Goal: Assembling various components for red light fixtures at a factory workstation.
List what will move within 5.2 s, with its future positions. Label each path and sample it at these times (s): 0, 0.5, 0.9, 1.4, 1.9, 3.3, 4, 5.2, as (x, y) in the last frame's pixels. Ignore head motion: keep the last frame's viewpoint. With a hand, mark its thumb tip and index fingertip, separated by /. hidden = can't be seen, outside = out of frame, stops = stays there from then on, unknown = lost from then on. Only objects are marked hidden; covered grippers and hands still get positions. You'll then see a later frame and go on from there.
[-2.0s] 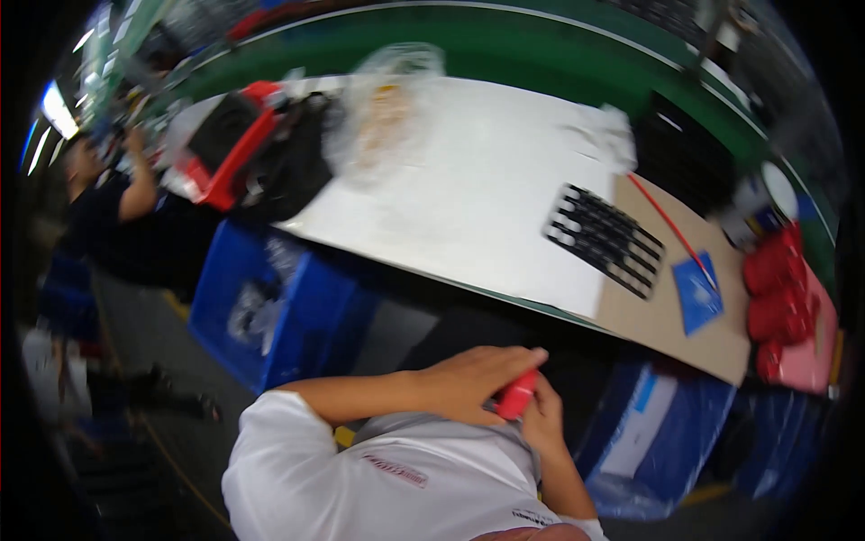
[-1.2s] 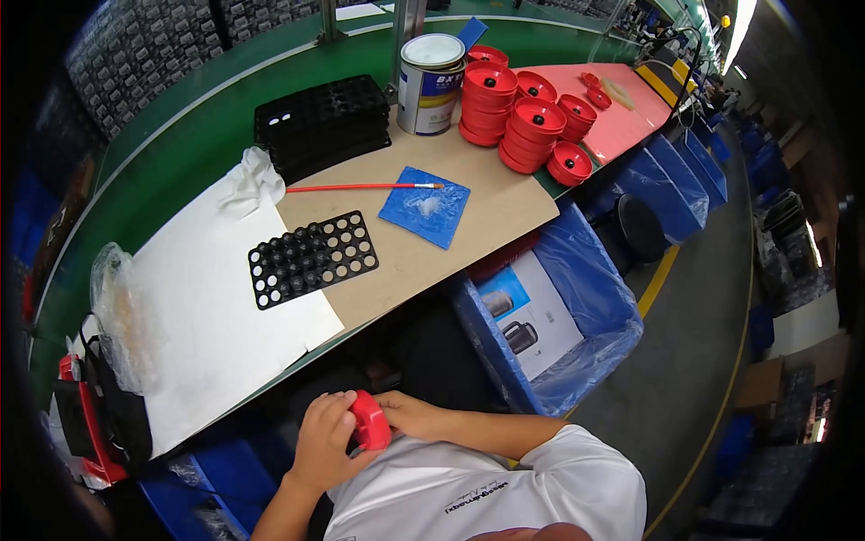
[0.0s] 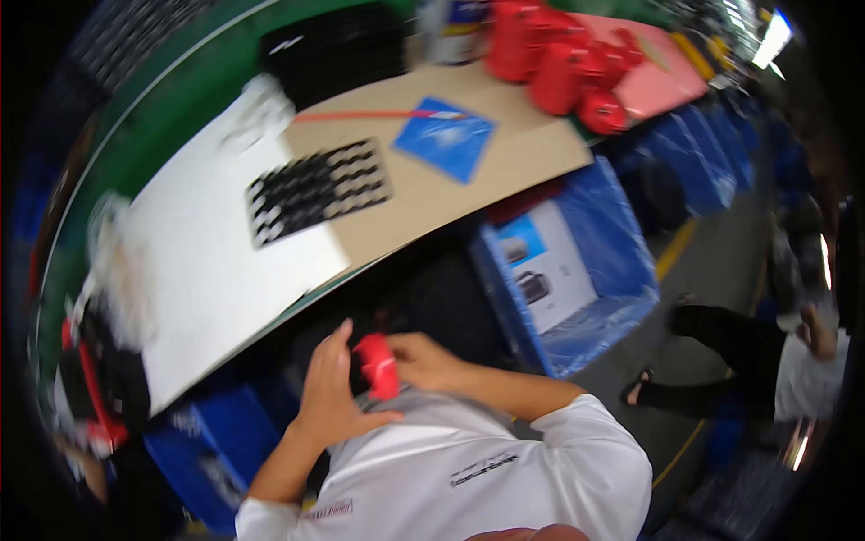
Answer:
red round plastic housing: (378, 365) (394, 368) (386, 369) (378, 379) (384, 376) (371, 350) (632, 138) (604, 111)
left hand: (395, 408)/(352, 335) (387, 396)/(364, 340) (401, 407)/(347, 329) (396, 415)/(333, 331) (401, 412)/(339, 325) (382, 383)/(346, 312) (384, 353)/(372, 319) (385, 364)/(384, 344)
right hand: (379, 368)/(365, 359) (391, 372)/(376, 362) (386, 370)/(368, 359) (380, 378)/(362, 366) (380, 382)/(362, 367) (397, 360)/(397, 335) (602, 144)/(662, 141) (613, 135)/(635, 130)

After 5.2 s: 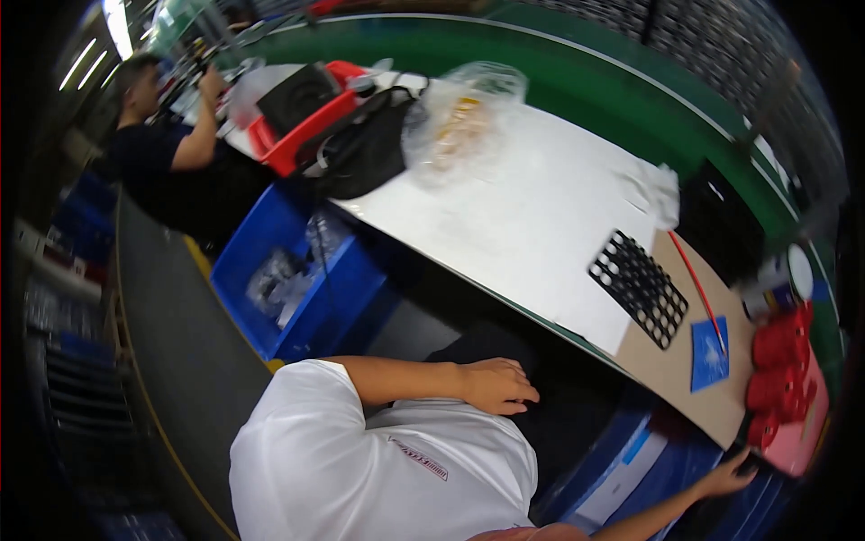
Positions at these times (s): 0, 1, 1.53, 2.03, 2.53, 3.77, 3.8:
dark gray power bank: hidden hidden (383, 134) (382, 134) (382, 134) (402, 141) (403, 140)
left hand: (522, 410)/(536, 399) (388, 162)/(367, 134) (419, 170)/(406, 133) (424, 192)/(414, 154) (404, 170)/(381, 142) (394, 161)/(385, 134) (394, 161)/(385, 133)
right hand: (748, 449)/(756, 460) (593, 415)/(615, 398) stops

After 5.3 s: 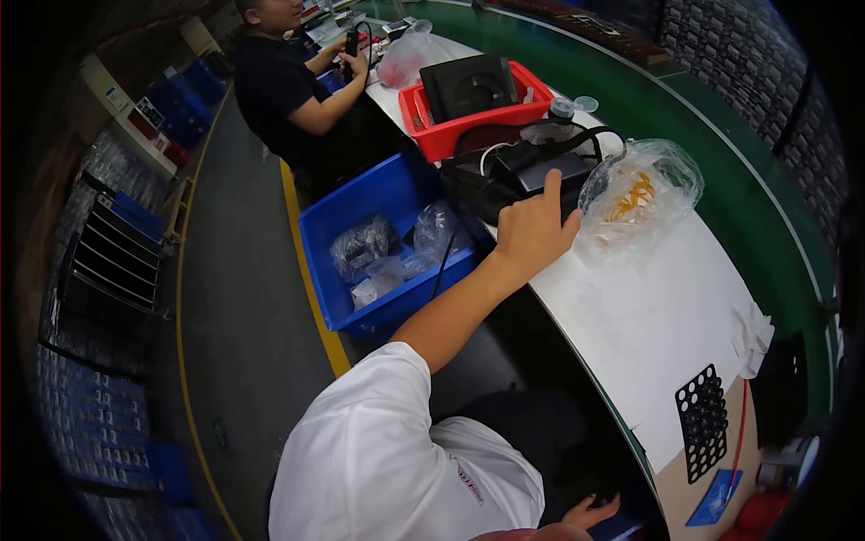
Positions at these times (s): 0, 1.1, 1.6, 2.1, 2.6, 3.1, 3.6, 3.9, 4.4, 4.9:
left hand: (576, 216)/(551, 175) (542, 203)/(529, 180) (552, 199)/(546, 181) (551, 201)/(544, 184) (549, 195)/(534, 177) (576, 425)/(587, 426) (563, 488)/(569, 485) (554, 471)/(556, 466) (551, 477)/(548, 471) outside/(570, 537)
right hand: (596, 497)/(622, 493) (592, 499)/(618, 496) (591, 499)/(619, 496) (592, 499)/(619, 495) (591, 498)/(618, 495) (574, 497)/(590, 493) outside (608, 505)/(627, 501) unknown

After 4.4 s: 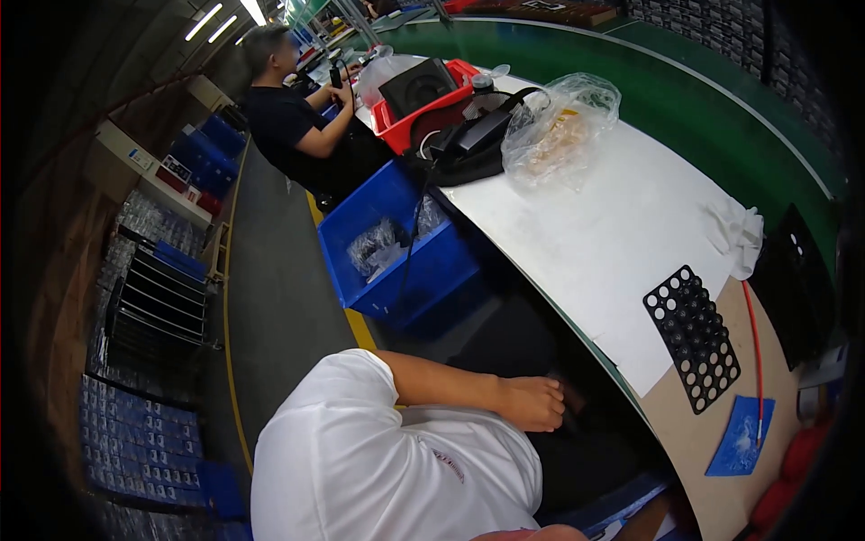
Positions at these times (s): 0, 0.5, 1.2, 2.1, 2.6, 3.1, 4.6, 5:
red round plastic housing: hidden hidden hidden hidden hidden outside (599, 421) (573, 363)
black mesh bag: (464, 143) (464, 143) (464, 143) (479, 147) (480, 150) (471, 146) stops
left hand: (550, 431)/(547, 424) (571, 510)/(574, 500) (539, 421)/(543, 415) (435, 162)/(434, 157) (438, 167)/(444, 157) (497, 208)/(489, 174) (552, 431)/(624, 361) (551, 381)/(609, 349)

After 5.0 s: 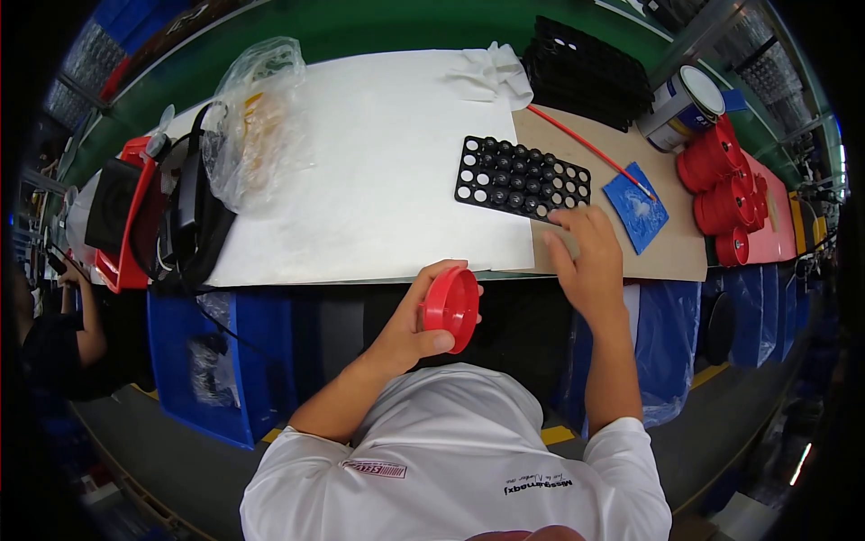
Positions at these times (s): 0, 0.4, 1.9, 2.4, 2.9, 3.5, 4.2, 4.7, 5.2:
red round plastic housing: (451, 308) (453, 305) (463, 287) (495, 292) (481, 292) (465, 297) (463, 317) (473, 325) (469, 333)
left hand: (457, 345)/(462, 263) (436, 314)/(459, 257) (451, 281)/(469, 227) (502, 336)/(518, 252) (476, 345)/(463, 231) (466, 357)/(449, 232) (460, 362)/(447, 250) (467, 373)/(464, 264) (465, 387)/(460, 264)
right hand: (542, 243)/(553, 221) (533, 214)/(543, 197) (470, 302)/(478, 282) (503, 283)/(487, 253) (499, 279)/(466, 250) (479, 294)/(456, 260) (474, 308)/(452, 273) (478, 308)/(460, 272) (469, 317)/(446, 299)

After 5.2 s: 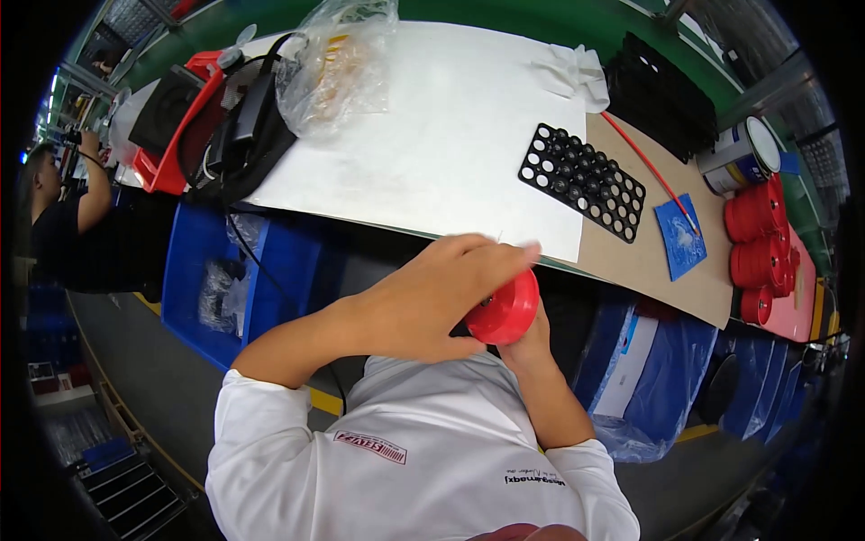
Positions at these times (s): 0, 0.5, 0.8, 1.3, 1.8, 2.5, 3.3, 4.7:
red round plastic housing: (504, 306) (494, 295) (465, 289) (471, 285) (464, 285) (475, 292) (481, 303) (491, 320)
left hand: (487, 358)/(517, 234) (482, 352)/(509, 231) (468, 352)/(484, 232) (453, 336)/(489, 227) (454, 345)/(478, 221) (461, 358)/(491, 231) (487, 363)/(494, 236) (482, 382)/(510, 259)
right hand: (507, 292)/(488, 270) (494, 295)/(482, 271) (463, 285)/(448, 265) (469, 282)/(450, 255) (464, 281)/(446, 259) (478, 286)/(460, 257) (476, 301)/(462, 282) (482, 321)/(477, 294)

